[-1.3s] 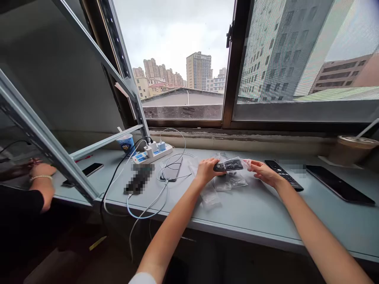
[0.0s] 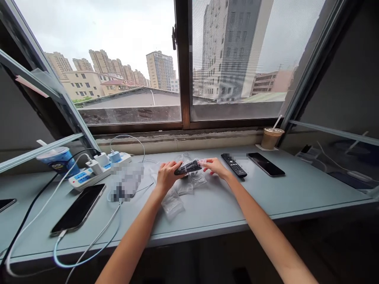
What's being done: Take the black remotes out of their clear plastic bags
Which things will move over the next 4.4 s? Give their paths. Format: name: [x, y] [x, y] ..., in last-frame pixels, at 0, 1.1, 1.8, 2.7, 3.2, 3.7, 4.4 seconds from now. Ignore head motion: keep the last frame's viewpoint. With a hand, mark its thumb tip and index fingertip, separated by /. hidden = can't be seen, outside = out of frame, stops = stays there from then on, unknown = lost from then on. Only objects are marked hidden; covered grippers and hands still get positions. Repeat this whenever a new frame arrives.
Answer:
black remote: [188, 168] [183, 165] [192, 168] [206, 162] [213, 159] [208, 164] [208, 161]
black remote: [234, 166] [234, 166] [234, 166] [234, 166] [234, 166] [239, 169] [224, 158]
clear plastic bag: [192, 166] [189, 164] [187, 170] [188, 164] stops
left hand: [184, 173]/[182, 164] [171, 171]/[173, 164] [180, 174]/[178, 168] [175, 167]/[176, 169] [170, 165]/[170, 170] [171, 164]/[170, 169] [171, 161]/[170, 167]
right hand: [198, 163]/[199, 166] [200, 161]/[200, 165] [204, 158]/[204, 159] [218, 152]/[221, 152] [223, 155]/[222, 153] [221, 161]/[222, 156] [204, 163]/[209, 157]

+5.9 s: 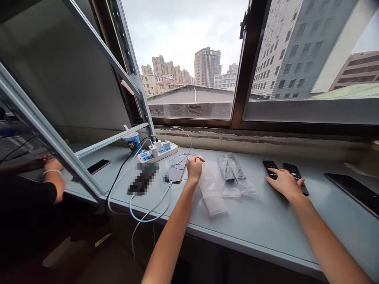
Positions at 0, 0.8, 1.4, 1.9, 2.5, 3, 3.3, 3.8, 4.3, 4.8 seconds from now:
black remote: [237, 169] [237, 169] [238, 170] [234, 165] [266, 169] [243, 159] [231, 162] [231, 162] [235, 165] [239, 169]
clear plastic bag: [208, 183] [212, 195] [207, 192] stops
clear plastic bag: [242, 177] [242, 177] [241, 177] [237, 169] [279, 165] [262, 155] [247, 160] [246, 160] [249, 163] [253, 168]
left hand: [198, 161]/[205, 163] [219, 175]/[208, 166] [243, 178]/[234, 167] [234, 174]/[226, 164] [254, 188]/[244, 161] [228, 169]/[231, 159] [222, 167]/[225, 157] [227, 167]/[226, 159] [231, 172]/[234, 161] [234, 176]/[238, 163]
right hand: [269, 176]/[269, 170] [245, 176]/[247, 171] [241, 181]/[244, 178] [243, 174]/[246, 167] unknown

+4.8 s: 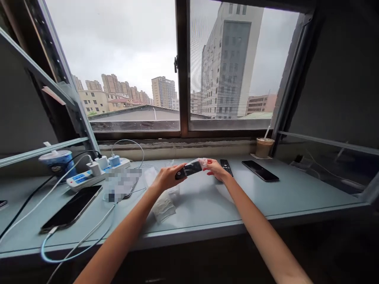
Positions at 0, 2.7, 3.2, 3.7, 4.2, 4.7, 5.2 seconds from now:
black remote: [189, 170] [190, 173] [190, 173] [184, 167] [186, 173] [179, 171] [175, 164]
clear plastic bag: [197, 166] [194, 170] [198, 169] [190, 162] [192, 168] [189, 168] [187, 162]
left hand: [185, 177]/[187, 164] [183, 175]/[189, 166] [182, 174]/[187, 166] [172, 169]/[175, 160] [176, 174]/[178, 167] [172, 172]/[176, 164] [167, 166]/[174, 158]

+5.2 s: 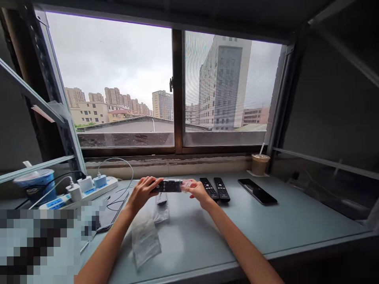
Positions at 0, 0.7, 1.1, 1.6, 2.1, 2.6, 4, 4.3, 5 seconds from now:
black remote: [209, 189] [209, 189] [209, 189] [209, 189] [210, 189] [210, 185] [217, 187] [219, 191] [219, 191]
black remote: [221, 189] [221, 189] [221, 189] [221, 189] [218, 182] [220, 190] [227, 193] stops
black remote: [167, 186] [195, 180] [202, 179] [197, 193] [197, 193] [196, 189] [209, 191] stops
clear plastic bag: [179, 185] [163, 180] [185, 192] [183, 193] [178, 223] [182, 221] [165, 185] [179, 197] [171, 201]
left hand: [157, 190]/[165, 180] [149, 179]/[152, 176] [168, 189]/[171, 185] [171, 198]/[175, 197] [176, 202]/[181, 204] [173, 203]/[182, 201] [166, 187]/[169, 183] [170, 191]/[171, 184] [159, 191]/[157, 191]
right hand: [182, 187]/[182, 188] [215, 173]/[212, 174] [215, 176]/[213, 173] [199, 191]/[200, 189] [209, 182]/[212, 187] [192, 199]/[193, 187] [205, 195]/[206, 188] [193, 193]/[190, 187] [179, 217]/[175, 211]

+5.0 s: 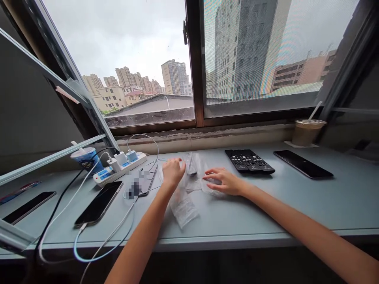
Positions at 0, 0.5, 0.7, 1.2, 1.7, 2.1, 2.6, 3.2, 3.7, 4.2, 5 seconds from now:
clear plastic bag: [197, 172] [196, 169] [195, 165] [178, 190] [175, 195] [175, 198] [173, 194] [177, 196] [180, 194] [184, 182] [190, 191]
left hand: [184, 162]/[181, 163] [182, 164]/[178, 167] [190, 151]/[193, 162] [172, 162]/[172, 160] [174, 166]/[166, 169] [177, 174]/[169, 176] [167, 167]/[170, 167] [170, 167]/[169, 173] [181, 164]/[174, 160] [174, 157]/[175, 158] [174, 164]/[174, 165]
right hand: [207, 186]/[202, 181] [210, 176]/[203, 175] [209, 175]/[198, 171] [203, 195]/[195, 183] [204, 193]/[200, 194] [204, 190]/[198, 192] [205, 189]/[199, 190] stops

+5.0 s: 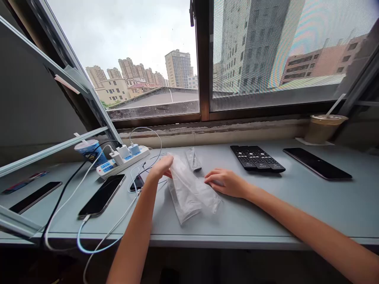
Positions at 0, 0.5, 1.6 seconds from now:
clear plastic bag: [194, 187] [186, 188] [186, 188]
left hand: [178, 159]/[177, 159] [163, 159]/[165, 161] [98, 202]/[100, 191]

